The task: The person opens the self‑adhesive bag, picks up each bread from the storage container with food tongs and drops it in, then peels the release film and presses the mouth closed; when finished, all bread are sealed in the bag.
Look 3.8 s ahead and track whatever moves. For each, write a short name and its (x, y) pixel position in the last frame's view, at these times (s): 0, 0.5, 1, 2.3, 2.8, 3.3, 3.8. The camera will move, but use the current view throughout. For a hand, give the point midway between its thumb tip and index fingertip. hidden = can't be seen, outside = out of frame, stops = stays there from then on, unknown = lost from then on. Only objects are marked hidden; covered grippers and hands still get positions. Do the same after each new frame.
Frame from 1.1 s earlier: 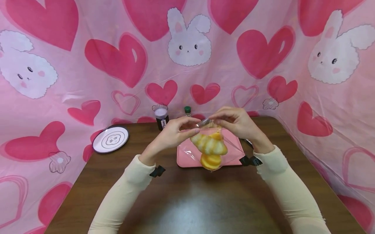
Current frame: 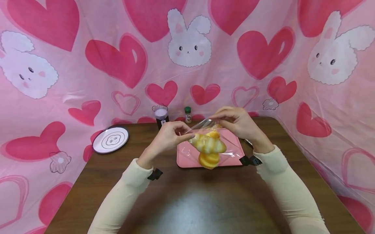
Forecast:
clear plastic bag of bread: (209, 145) (209, 143) (210, 140) (164, 150) (158, 156) (156, 152) (154, 152)
left hand: (193, 137) (180, 143) (175, 138) (145, 125) (141, 131) (137, 130) (140, 131)
right hand: (214, 121) (216, 118) (221, 114) (195, 136) (196, 139) (204, 134) (205, 134)

